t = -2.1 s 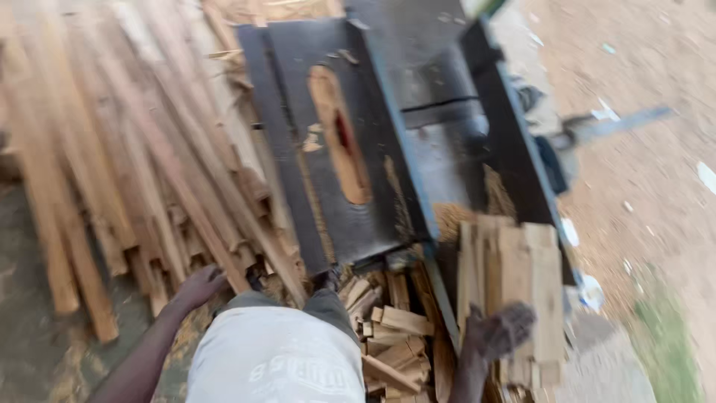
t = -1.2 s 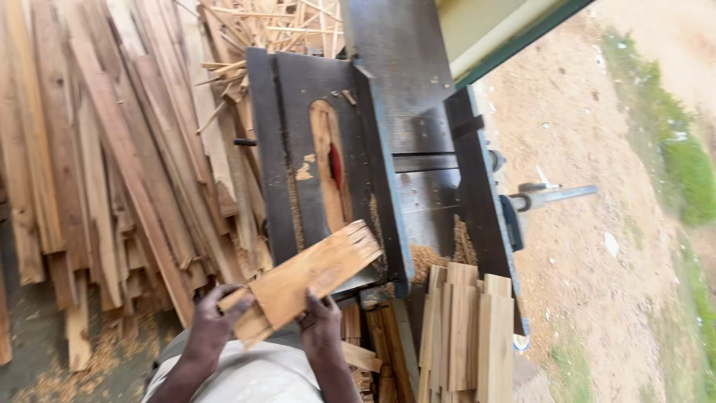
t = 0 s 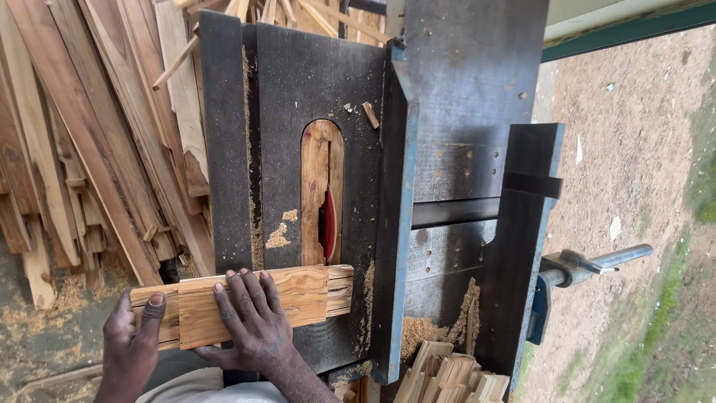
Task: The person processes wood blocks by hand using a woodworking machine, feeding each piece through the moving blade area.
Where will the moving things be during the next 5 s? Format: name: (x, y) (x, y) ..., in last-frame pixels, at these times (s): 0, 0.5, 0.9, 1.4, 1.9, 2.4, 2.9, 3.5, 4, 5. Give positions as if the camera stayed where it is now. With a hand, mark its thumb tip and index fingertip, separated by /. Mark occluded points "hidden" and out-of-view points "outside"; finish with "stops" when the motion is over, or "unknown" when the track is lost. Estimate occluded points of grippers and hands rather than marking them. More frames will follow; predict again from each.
orange-brown tenoned wood board: (241, 305) (241, 296) (247, 295) (244, 278) (251, 302) (259, 322) (247, 309) (246, 299) (252, 295) (258, 341)
left hand: (160, 295)/(162, 294) (157, 291)/(160, 291) (161, 284)/(164, 286) (148, 261)/(151, 269) (165, 279)/(158, 272) (159, 341)/(146, 302) (166, 298)/(162, 290) (169, 295)/(173, 293) (164, 276)/(169, 282) (224, 372)/(187, 306)
right hand: (195, 349)/(220, 285) (198, 339)/(221, 279) (202, 336)/(226, 275) (206, 340)/(225, 271) (216, 364)/(226, 290) (201, 376)/(212, 340) (191, 361)/(197, 313) (193, 347)/(201, 301) (194, 353)/(206, 300) (297, 383)/(302, 374)

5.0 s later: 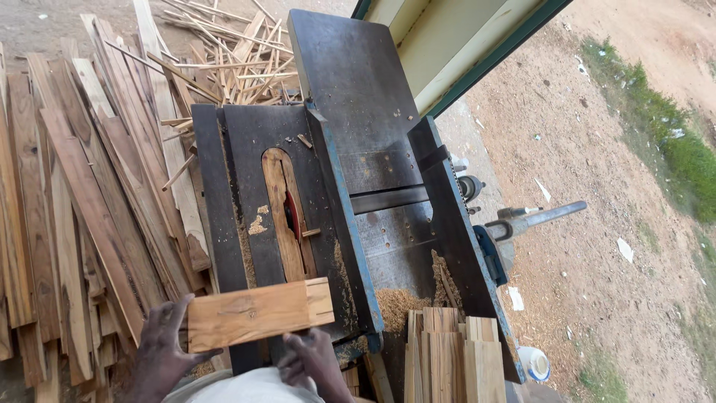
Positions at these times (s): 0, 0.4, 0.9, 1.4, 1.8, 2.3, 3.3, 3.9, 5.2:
orange-brown tenoned wood board: (248, 315) (243, 298) (241, 277) (248, 269) (246, 270) (284, 343) (230, 304) (232, 288) (240, 267)
left hand: (222, 357)/(186, 293) (216, 343)/(186, 278) (206, 324)/(194, 262) (207, 317)/(191, 260) (216, 305)/(198, 260) (221, 327)/(198, 307) (149, 311)/(153, 320) (156, 292)/(160, 305) (164, 259)/(171, 273)
right hand: (285, 337)/(294, 345) (217, 342)/(211, 281) (219, 312)/(212, 260) (213, 302)/(217, 255) (217, 301)/(219, 265) (243, 347)/(258, 335) (190, 346)/(198, 284) (186, 321)/(197, 269) (206, 304)/(215, 259)

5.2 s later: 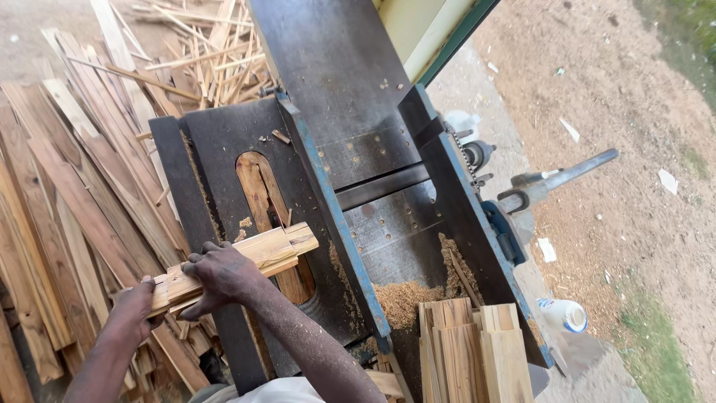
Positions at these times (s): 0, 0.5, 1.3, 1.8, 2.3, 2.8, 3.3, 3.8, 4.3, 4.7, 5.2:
orange-brown tenoned wood board: (226, 272) (245, 342) hidden hidden hidden hidden hidden hidden hidden hidden hidden
pale two-tone tenoned wood board: (506, 358) (506, 358) (474, 317) (339, 356) (233, 329) (227, 311) (221, 300) (215, 287) (221, 310) (243, 334) (233, 326)
left hand: (149, 273)/(161, 285) (181, 316)/(184, 325) (202, 369)/(190, 396) (237, 365)/(256, 349) (169, 370)/(164, 357) (151, 323)/(138, 332) (139, 320)/(148, 325) (132, 300)/(141, 313) (141, 329)/(142, 332) (165, 351)/(158, 350) (157, 342)/(165, 345)
right hand: (187, 322)/(194, 271) (238, 382)/(210, 343) (450, 338)/(500, 331) (330, 378)/(323, 349) (243, 368)/(236, 377) (213, 352)/(186, 307) (197, 321)/(181, 285) (197, 319)/(178, 274) (198, 346)/(191, 294) (224, 380)/(217, 345) (203, 373)/(190, 322)

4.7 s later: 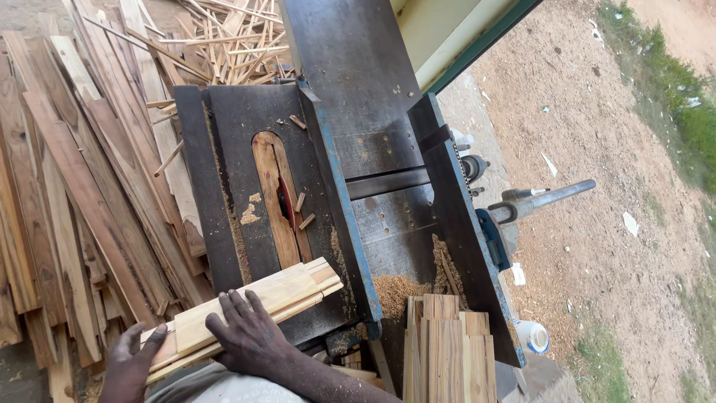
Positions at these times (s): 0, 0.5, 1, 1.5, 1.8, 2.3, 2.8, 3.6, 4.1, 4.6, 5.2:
pale two-tone tenoned wood board: (241, 317) (232, 309) (229, 286) (222, 283) (221, 281) (234, 261) (265, 320) (217, 297) (219, 290) (223, 284) (224, 263)
left hand: (156, 327)/(148, 327) (150, 316)/(156, 323) (150, 301)/(151, 312) (136, 294)/(137, 311) (130, 282)/(135, 293) (148, 254)/(154, 270) (162, 322)/(182, 318) (141, 296)/(148, 303) (140, 292)/(141, 296) (142, 287)/(144, 297) (136, 268)/(145, 281)
right hand: (219, 359)/(217, 323) (197, 350)/(191, 297) (189, 310)/(192, 265) (187, 292)/(188, 251) (188, 301)/(188, 255) (190, 302)/(192, 255) (252, 349)/(265, 321) (193, 335)/(186, 270) (192, 320)/(193, 258) (202, 313)/(196, 253) (197, 300)/(190, 251)

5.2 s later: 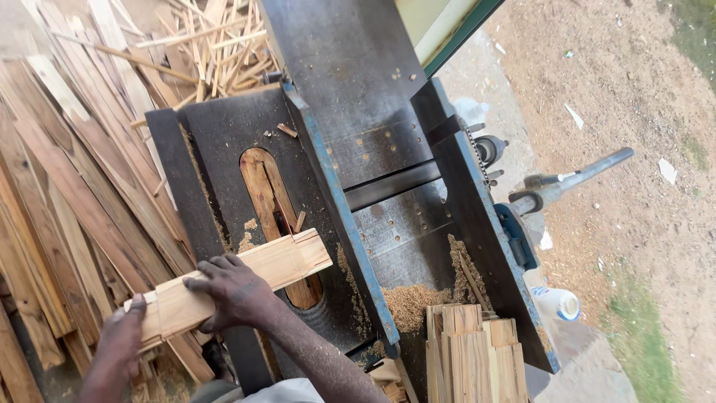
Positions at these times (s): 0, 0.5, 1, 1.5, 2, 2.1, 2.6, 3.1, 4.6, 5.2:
pale two-tone tenoned wood board: (228, 287) (238, 292) (264, 354) (238, 322) (235, 314) (235, 316) (232, 320) (237, 316) outside outside
left hand: (138, 299)/(150, 310) (152, 295)/(163, 306) (166, 352)/(159, 346) (150, 334)/(160, 336) (149, 326)/(156, 334) (150, 331)/(155, 336) (151, 337)/(152, 342) (155, 330)/(151, 339) outside (193, 383)/(192, 364)
right hand: (200, 338)/(187, 285) (206, 356)/(201, 300) (230, 400)/(236, 379) (197, 379)/(192, 332) (191, 357)/(187, 315) (189, 354)/(186, 314) (186, 343)/(185, 308) (188, 342)/(190, 302) unknown

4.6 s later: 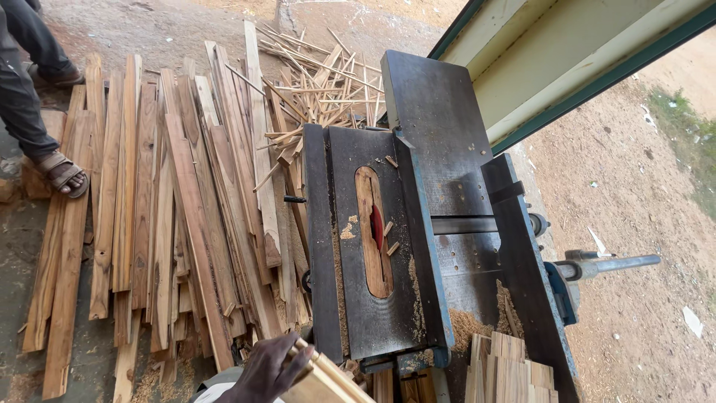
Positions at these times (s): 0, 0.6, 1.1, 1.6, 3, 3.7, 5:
pale two-tone tenoned wood board: (324, 383) (318, 394) (326, 400) hidden hidden hidden hidden
dark-striped tenoned wood board: (506, 369) (506, 369) (506, 369) (506, 369) (319, 317) (319, 286) (334, 265)
left hand: (305, 347)/(300, 352) (278, 328)/(266, 321) (305, 346)/(295, 322) (332, 369)/(325, 358) (264, 327)/(246, 334) (260, 288)/(252, 290) (254, 266)/(249, 279)

